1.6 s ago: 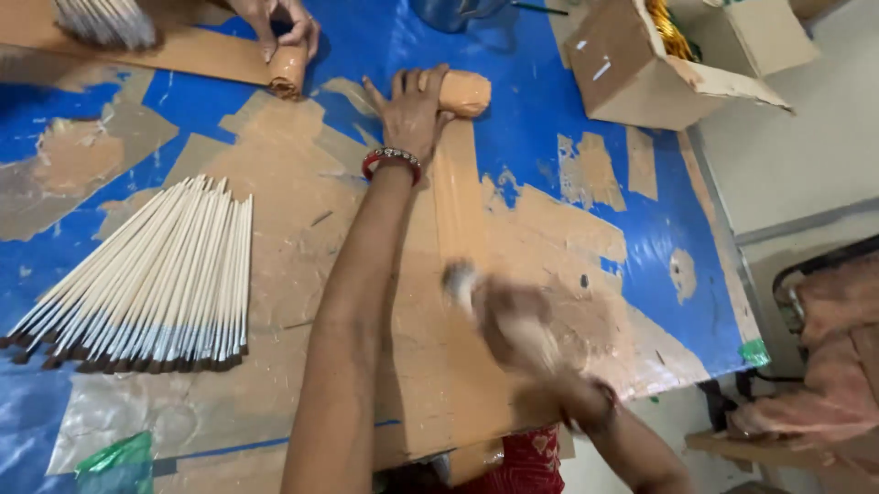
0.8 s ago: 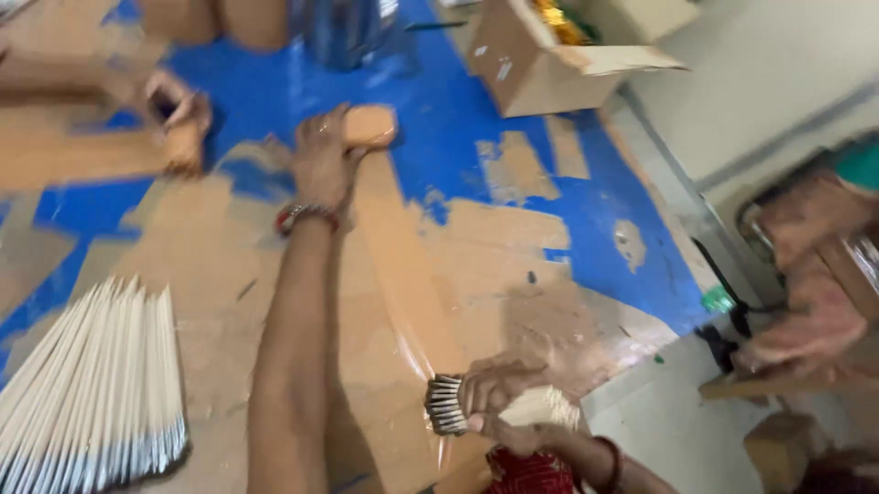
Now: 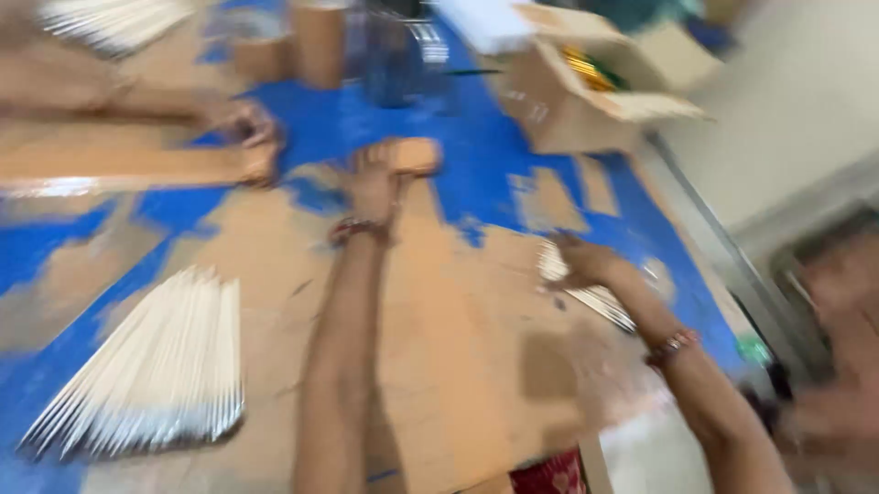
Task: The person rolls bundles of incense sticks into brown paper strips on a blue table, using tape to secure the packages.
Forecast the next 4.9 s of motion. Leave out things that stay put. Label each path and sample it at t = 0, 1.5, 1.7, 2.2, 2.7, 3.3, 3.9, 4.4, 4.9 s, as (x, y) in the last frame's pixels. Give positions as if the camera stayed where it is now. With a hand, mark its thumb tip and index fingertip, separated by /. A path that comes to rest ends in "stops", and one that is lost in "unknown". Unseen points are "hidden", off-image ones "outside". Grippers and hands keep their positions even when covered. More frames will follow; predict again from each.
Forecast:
small bundle of paintbrushes: (588, 288) (549, 318) stops
large bundle of paintbrushes: (162, 368) (347, 326) (550, 240) (490, 257) (436, 192) (452, 168) (442, 249) outside (477, 364)
rolled-up wad of brown tape: (408, 155) (401, 169) (396, 170) (395, 166) (400, 162) (395, 163) (384, 165) (383, 163) (391, 160)
left hand: (410, 174)/(394, 139) (402, 190)/(386, 149) (399, 192)/(382, 151) (395, 185)/(378, 143) (396, 185)/(383, 143) (393, 185)/(377, 142) stops
right hand: (546, 291)/(551, 238) (364, 340)/(344, 297) (498, 269)/(504, 253) (517, 273)/(496, 240) (429, 212)/(423, 167) (409, 133)/(437, 138) (432, 232)/(446, 233) outside (473, 363)/(505, 372)

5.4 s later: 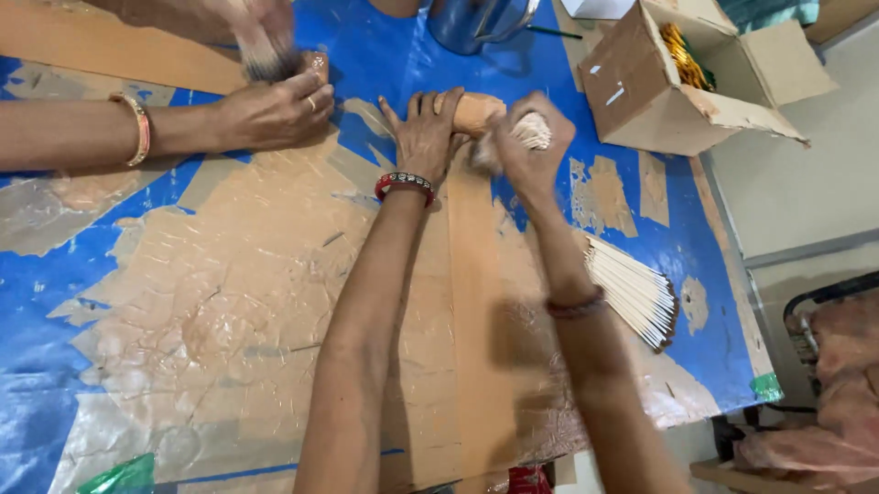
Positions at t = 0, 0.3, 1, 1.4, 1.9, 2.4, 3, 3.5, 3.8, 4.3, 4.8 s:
large bundle of paintbrushes: (511, 141) (496, 154) (518, 270) (531, 342) (503, 144) (508, 243) (529, 438) (504, 203) (492, 135) (520, 246) (544, 436)
right hand: (487, 123)/(505, 140) (484, 109)/(503, 121) unknown

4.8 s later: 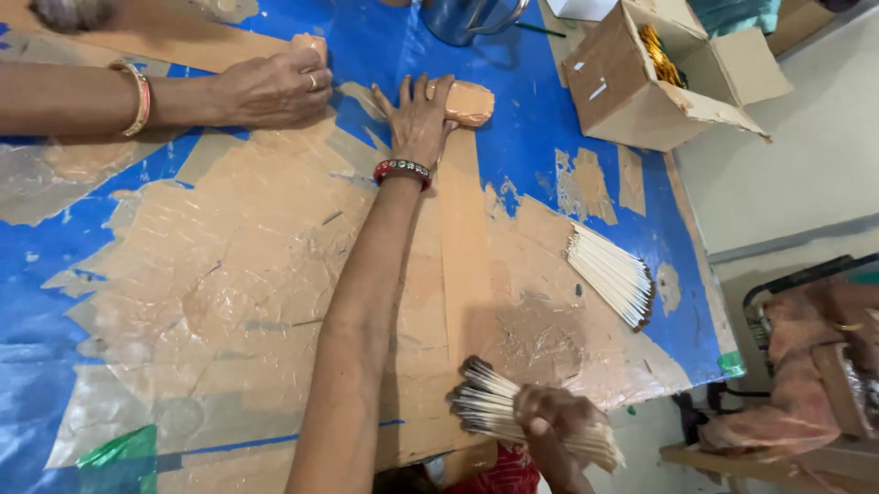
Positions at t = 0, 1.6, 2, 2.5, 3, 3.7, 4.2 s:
large bundle of paintbrushes: (529, 416) (527, 435) (528, 411) (483, 178) (494, 139) (537, 410) (494, 211)
rolled-up wad of brown tape: (461, 103) (452, 120) (450, 117) (454, 109) (457, 103) (461, 100) (455, 92)
right hand: (545, 428)/(562, 446) (539, 440)/(543, 426) (538, 407)/(551, 411) (479, 144)/(493, 148) (486, 110)/(504, 105) (558, 437)/(574, 442) (490, 180)/(506, 186)

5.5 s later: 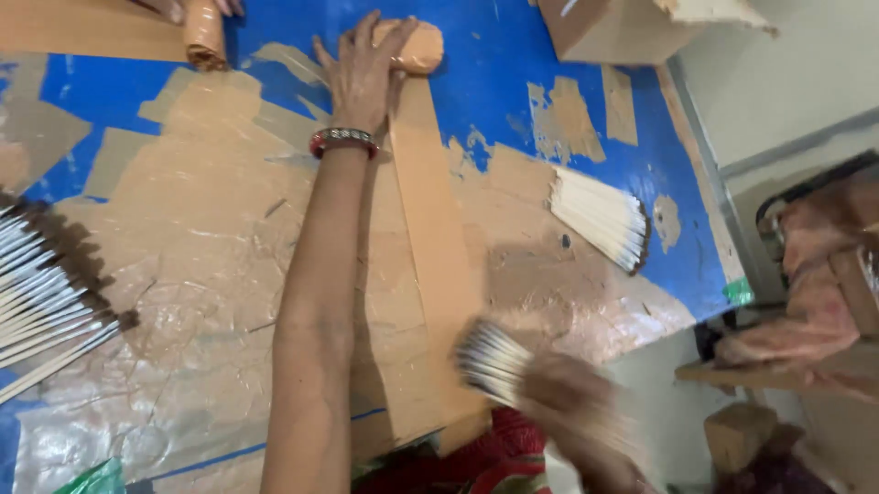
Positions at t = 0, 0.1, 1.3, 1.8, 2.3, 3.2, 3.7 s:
large bundle of paintbrushes: (543, 391) (527, 365) (518, 73) (514, 110) (505, 93) (563, 184) (563, 184)
rolled-up wad of brown tape: (408, 45) (417, 52) (402, 49) (403, 51) (404, 102) (453, 315) (469, 407)
left hand: (402, 78)/(412, 28) (405, 74)/(417, 27) (397, 70)/(410, 21) (403, 79)/(414, 46) (432, 89)/(408, 58) (469, 302)/(446, 277) (473, 425)/(472, 383)
right hand: (533, 409)/(566, 417) (518, 378)/(544, 393) (487, 53)/(507, 56) (454, 123)/(472, 68) (445, 101)/(461, 48) outside (482, 488)/(478, 449)

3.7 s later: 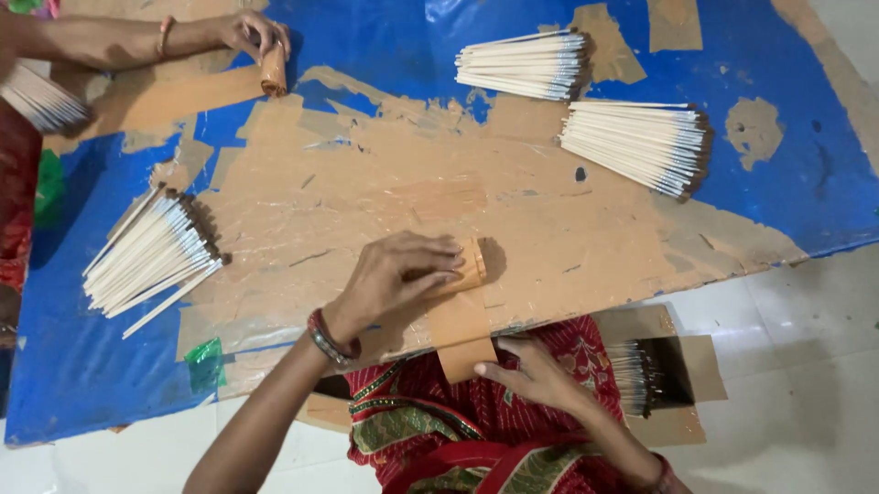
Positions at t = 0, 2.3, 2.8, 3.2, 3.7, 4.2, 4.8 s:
small bundle of paintbrushes: (635, 144) (635, 144) (682, 124) (692, 166) (711, 210) (669, 114) (598, 260)
rolled-up wad of brown tape: (449, 268) (453, 5) (456, 1) (475, 6) (461, 9) (461, 2) (442, 16)
left hand: (449, 283)/(456, 248) (463, 34)/outside (458, 34)/outside (476, 34)/outside (461, 37)/outside (459, 30)/outside (442, 43)/outside
right hand: (482, 372)/(490, 344) (563, 404)/(566, 397) (673, 158)/(690, 128) (681, 194)/(687, 126) (679, 232)/(668, 188) (605, 147)/(611, 146) (514, 318)/(532, 303)

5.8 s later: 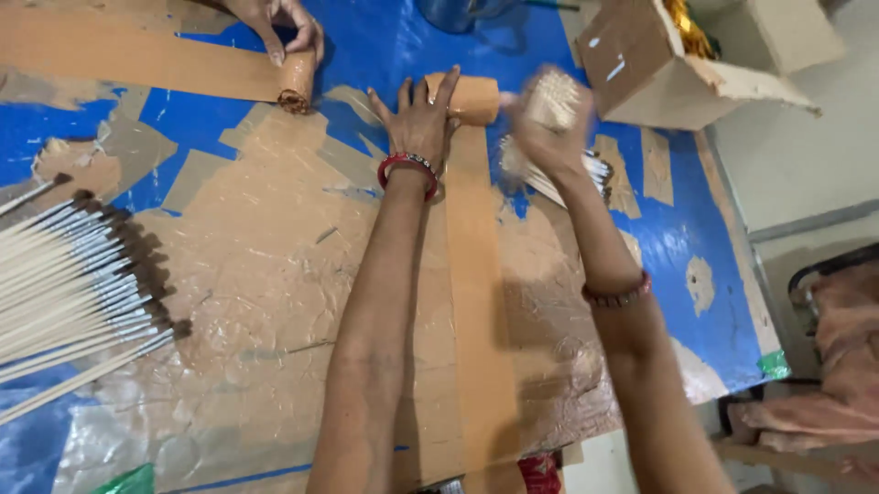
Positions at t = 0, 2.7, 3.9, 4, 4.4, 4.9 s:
large bundle of paintbrushes: (570, 176) (570, 176) (585, 123) (598, 133) (678, 190) (609, 142)
rolled-up wad of brown tape: (463, 99) hidden (477, 18) (479, 13) (489, 28) (484, 22)
right hand: (513, 100)/(535, 101) (528, 476)/(532, 463) (564, 141)/(564, 96) (575, 147)/(579, 119) (608, 196)/(610, 177) (533, 188)/(537, 181)

